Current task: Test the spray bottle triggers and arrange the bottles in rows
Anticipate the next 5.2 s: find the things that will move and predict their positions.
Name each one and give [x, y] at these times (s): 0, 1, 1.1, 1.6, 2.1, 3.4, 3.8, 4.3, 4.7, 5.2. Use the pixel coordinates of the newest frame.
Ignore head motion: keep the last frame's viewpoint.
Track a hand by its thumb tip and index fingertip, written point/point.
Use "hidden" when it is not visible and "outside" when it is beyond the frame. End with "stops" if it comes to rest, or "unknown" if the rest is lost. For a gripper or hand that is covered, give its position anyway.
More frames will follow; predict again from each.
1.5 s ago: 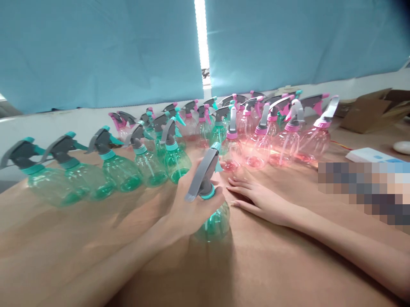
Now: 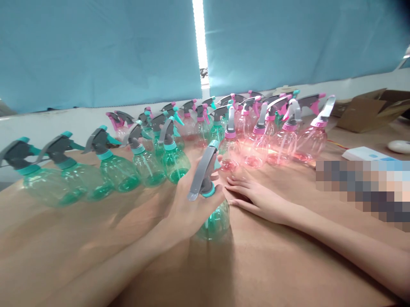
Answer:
green spray bottle with grey head: [210, 200] [210, 200] [210, 200] [210, 200] [208, 202] [212, 202] [211, 206] [202, 168] [201, 155] [199, 151]
left hand: [219, 186]/[217, 155] [220, 182]/[219, 159] [219, 183]/[219, 159] [220, 182]/[219, 158] [218, 187]/[218, 174] [228, 185]/[221, 157] [236, 196]/[228, 163] [173, 205]/[176, 194] [175, 207]/[178, 203] [176, 206]/[180, 203]
right hand: [232, 203]/[223, 190] [231, 204]/[223, 190] [231, 204]/[224, 189] [232, 204]/[224, 189] [231, 203]/[222, 189] [238, 210]/[231, 189] [203, 236]/[210, 195] [200, 186]/[205, 160] [200, 169]/[205, 146] [198, 165]/[201, 143]

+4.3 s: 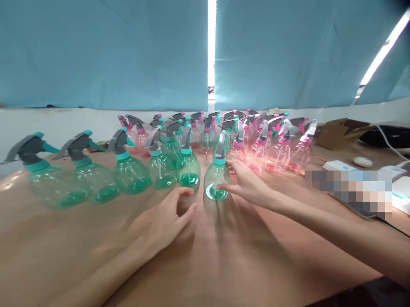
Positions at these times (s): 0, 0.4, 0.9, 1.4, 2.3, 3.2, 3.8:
green spray bottle with grey head: [218, 170] [213, 158] [213, 155] [216, 150] stops
pink spray bottle with grey head: [238, 150] [238, 150] [238, 150] [238, 150] [249, 169] [222, 202] [223, 196]
left hand: [192, 202]/[192, 194] [193, 205]/[195, 202] [194, 204]/[195, 202] [196, 201]/[196, 204] [223, 192]/[217, 185] [230, 184]/[232, 165] [230, 184]/[230, 177]
right hand: [216, 186]/[218, 163] [212, 172]/[216, 152] [211, 168]/[213, 148] [241, 156]/[246, 146] [240, 176]/[247, 162] [236, 238]/[230, 187] [243, 207]/[239, 178]

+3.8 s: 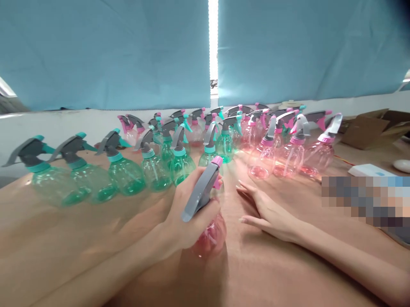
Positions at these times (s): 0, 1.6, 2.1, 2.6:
left hand: [217, 199]/[217, 191] [218, 198]/[219, 182] [219, 199]/[221, 185] unknown
right hand: [241, 219]/[238, 184] [238, 223]/[232, 196] stops

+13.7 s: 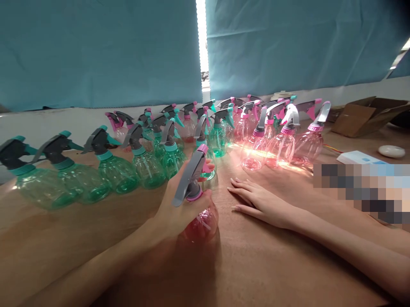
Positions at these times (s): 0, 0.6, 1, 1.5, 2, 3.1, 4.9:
pink spray bottle with grey head: [197, 200] [233, 194] [240, 161] [230, 146] stops
pink spray bottle with grey head: [256, 142] [256, 142] [256, 142] [256, 142] [256, 142] [263, 150] [202, 214]
left hand: [210, 189]/[213, 161] [257, 174]/[242, 156] [229, 184]/[223, 168] [228, 195]/[232, 189] [230, 193]/[234, 188] [250, 187]/[250, 185] [210, 195]/[211, 193]
right hand: [233, 211]/[226, 190] [229, 226]/[229, 182] [236, 179]/[239, 154] [227, 160]/[235, 146] [230, 160]/[237, 144] [258, 156]/[266, 143] [228, 225]/[218, 196]

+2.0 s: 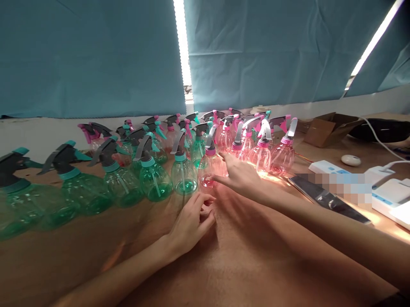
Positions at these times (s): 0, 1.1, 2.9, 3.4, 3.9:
pink spray bottle with grey head: [236, 149] [244, 164] [170, 244] [172, 239] hidden
left hand: [211, 211]/[214, 205] [230, 203]/[230, 200] [183, 221]/[183, 218] [183, 221]/[186, 210] unknown
right hand: [212, 175]/[219, 158] [237, 171]/[245, 157] [207, 246]/[200, 213] [214, 235]/[206, 210] [213, 233]/[206, 210]

